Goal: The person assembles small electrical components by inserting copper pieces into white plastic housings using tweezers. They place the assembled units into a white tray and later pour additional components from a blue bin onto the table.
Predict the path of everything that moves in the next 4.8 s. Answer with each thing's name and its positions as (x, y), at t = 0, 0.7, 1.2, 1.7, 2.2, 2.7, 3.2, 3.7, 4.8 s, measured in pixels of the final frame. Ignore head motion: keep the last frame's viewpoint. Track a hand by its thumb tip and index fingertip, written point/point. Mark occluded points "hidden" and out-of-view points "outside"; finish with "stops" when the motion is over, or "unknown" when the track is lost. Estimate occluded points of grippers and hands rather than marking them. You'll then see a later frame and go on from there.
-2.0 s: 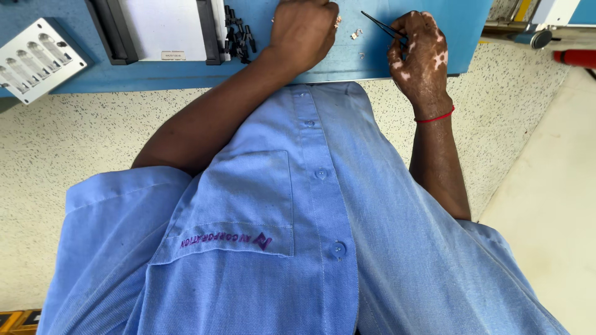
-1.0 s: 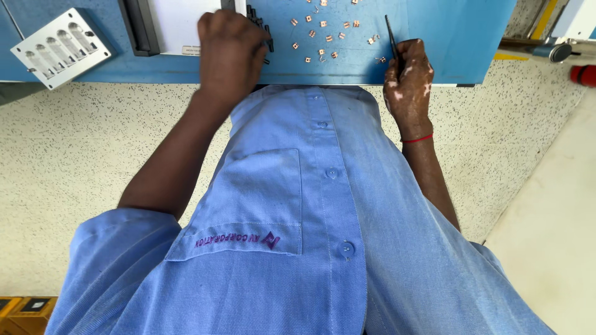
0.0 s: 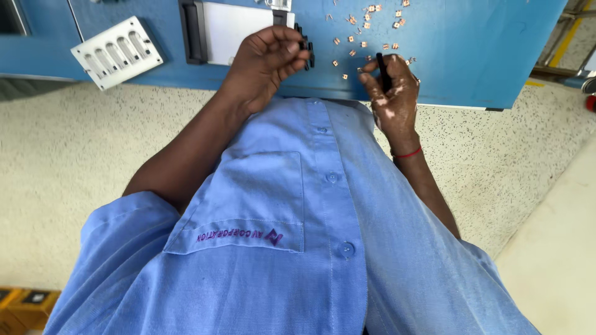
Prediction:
black tweezers: (384, 73) (385, 81) (381, 81) (355, 118) (365, 101) (371, 105) (345, 82) (364, 89) (385, 67)
white five-slot tray: (116, 53) (116, 53) (116, 53) (160, 62) (225, 58) (280, 56) (284, 49) (286, 44) (286, 44)
white plastic housing: hidden hidden hidden hidden outside outside outside outside (359, 58)
small black plastic plunger: (304, 45) (346, 82) (347, 79) (348, 91) (349, 102) (350, 112) (348, 105) (347, 98) hidden
left hand: (297, 44)/(299, 38) (341, 87)/(333, 74) (341, 84)/(331, 72) (184, 85)/(153, 29) (226, 68)/(234, 56) (279, 69)/(288, 66) (280, 68)/(293, 66) outside (357, 66)/(364, 51)
right hand: (358, 75)/(367, 66) (348, 86)/(366, 67) (344, 86)/(361, 64) (337, 129)/(332, 122) (345, 114)/(348, 109) (351, 116)/(355, 109) (329, 93)/(336, 84) (349, 100)/(356, 93) (358, 61)/(365, 46)

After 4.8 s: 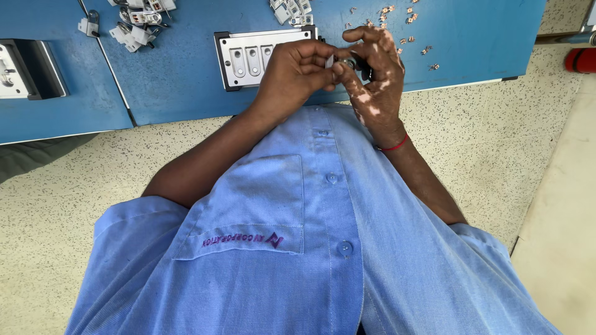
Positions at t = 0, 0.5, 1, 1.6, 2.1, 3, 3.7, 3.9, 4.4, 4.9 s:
black tweezers: (363, 67) (398, 47) (411, 47) (371, 58) (398, 56) (369, 63) (363, 51) (358, 48) (398, 17) (367, 40)
white plastic housing: (339, 62) (345, 61) (298, 56) stops
white plastic housing: hidden hidden hidden hidden hidden (291, 7) (324, 45) (328, 47) (338, 44) (320, 45)
small black plastic plunger: hidden hidden hidden hidden hidden (342, 67) (336, 45) hidden hidden hidden
left hand: (339, 70)/(344, 55) (346, 71)/(353, 51) (305, 68)/(304, 48) (336, 72)/(344, 65) (341, 67)/(348, 64) (295, 15)/(295, 0) (327, 55)/(331, 38) (332, 60)/(337, 44) (336, 57)/(343, 36) (322, 56)/(327, 35)
right hand: (336, 65)/(342, 51) (393, 54)/(395, 43) (396, 54)/(396, 52) (363, 64)/(368, 60) (383, 60)/(386, 60) (344, 72)/(351, 64) (343, 41)/(342, 32) (337, 44)/(335, 32) (399, 22)/(399, 16) (377, 51)/(372, 41)

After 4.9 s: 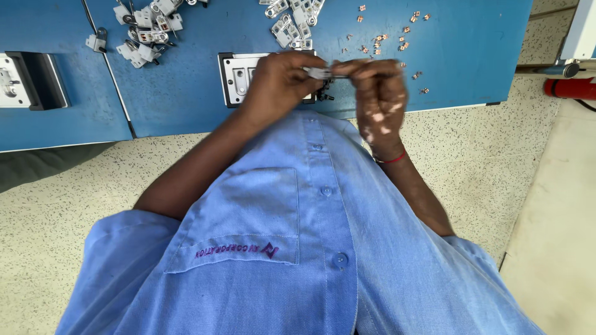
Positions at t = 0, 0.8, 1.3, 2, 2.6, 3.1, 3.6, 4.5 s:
black tweezers: (363, 73) (348, 56) (396, 78) (371, 85) (367, 81) (381, 79) (395, 77) (340, 52)
white plastic housing: (319, 73) (288, 81) stops
white plastic housing: hidden hidden hidden hidden (316, 58) (344, 74) (349, 76) (265, 82)
left hand: (320, 83)/(325, 64) (299, 96)/(300, 82) (348, 92)/(355, 85) (305, 42)/(307, 39) (311, 66)/(307, 49) (338, 83)/(342, 67) (342, 84)/(346, 68) (273, 88)/(268, 70)
right hand: (373, 83)/(368, 74) (354, 64)/(358, 64) (371, 79)/(383, 76) (344, 90)/(357, 81) (347, 79)/(353, 72) (373, 68)/(369, 62) (393, 79)/(396, 74) (345, 55)/(348, 50)

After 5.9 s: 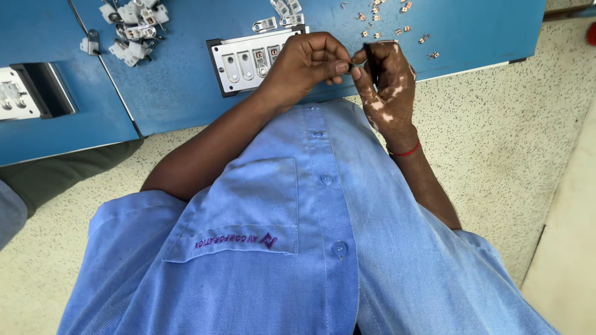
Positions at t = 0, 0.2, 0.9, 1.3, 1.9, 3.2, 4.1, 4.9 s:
black tweezers: (372, 65) (365, 66) (358, 68) (350, 43) (360, 53) (385, 56) (360, 53) (348, 69)
white plastic housing: (264, 25) (264, 25) (283, 33) (312, 58) (301, 70) (224, 72) stops
small black plastic plunger: (354, 66) (348, 67) (341, 69) hidden hidden hidden hidden hidden
small black plastic plunger: hidden hidden hidden hidden hidden hidden (339, 51) (327, 70)
left hand: (345, 65)/(346, 61) (338, 65)/(339, 61) (298, 41)/(293, 22) (323, 65)/(323, 49) (316, 78)/(320, 61) (318, 55)/(323, 50) (337, 58)/(332, 48) (316, 69)/(311, 60)
right hand: (351, 68)/(363, 56) (343, 75)/(354, 62) (346, 65)/(353, 65) (340, 53)/(341, 41) (354, 52)/(356, 48) (365, 61)/(374, 57) (340, 56)/(350, 46) (326, 76)/(335, 64)

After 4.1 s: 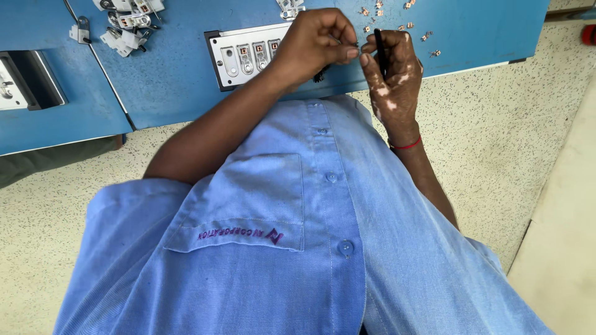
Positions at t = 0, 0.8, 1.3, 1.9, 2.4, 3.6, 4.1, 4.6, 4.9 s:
black tweezers: (381, 52) (368, 68) (373, 86) (378, 71) (383, 55) (357, 73) (385, 68) (404, 65) (425, 61)
white five-slot tray: (260, 56) (260, 56) (260, 56) (260, 56) (260, 56) (267, 62) (63, 102) (66, 67) (58, 75)
white plastic housing: (304, 58) (304, 58) (304, 58) hidden hidden hidden (108, 99) (104, 63) (98, 71)
white plastic housing: hidden hidden (301, 9) (313, 57) (314, 63) hidden hidden hidden (17, 80)
small black plastic plunger: (358, 48) (345, 66) hidden hidden hidden hidden hidden hidden hidden
left hand: (355, 55)/(351, 44) (332, 65)/(328, 55) (305, 23)/(299, 3) (331, 65)/(336, 48) (333, 71)/(338, 53) (273, 71)/(286, 30) (96, 104)/(91, 60) (91, 89)/(84, 31) (209, 63)/(202, 29)
right hand: (361, 54)/(371, 44) (345, 73)/(356, 61) (345, 92)/(352, 90) (374, 43)/(365, 38) (397, 55)/(387, 51) (357, 72)/(352, 76) (373, 64)/(370, 63) (392, 63)/(389, 60) (415, 55)/(409, 56)

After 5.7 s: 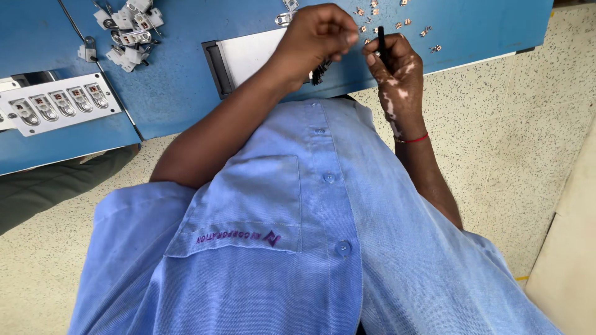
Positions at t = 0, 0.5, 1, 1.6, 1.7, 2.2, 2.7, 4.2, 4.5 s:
black tweezers: (383, 48) (364, 60) (369, 53) (399, 56) (408, 52) (398, 59) (386, 69) (393, 67) (372, 69)
small black plastic plunger: hidden hidden hidden hidden (366, 42) (379, 58) (361, 67) stops
left hand: (356, 39)/(353, 33) (353, 47)/(346, 46) (329, 61)/(332, 55) (357, 38)/(356, 29) (362, 41)/(361, 38) (370, 58)/(365, 52) (343, 54)/(341, 46) (350, 67)/(356, 63) (318, 72)/(325, 69)
right hand: (366, 55)/(371, 51) (352, 51)/(359, 38) (361, 59)/(370, 51) (377, 56)/(385, 53) (382, 56)/(388, 54) (373, 60)/(379, 55) (378, 68)/(384, 57) (374, 67)/(381, 69) (368, 69)/(371, 65)

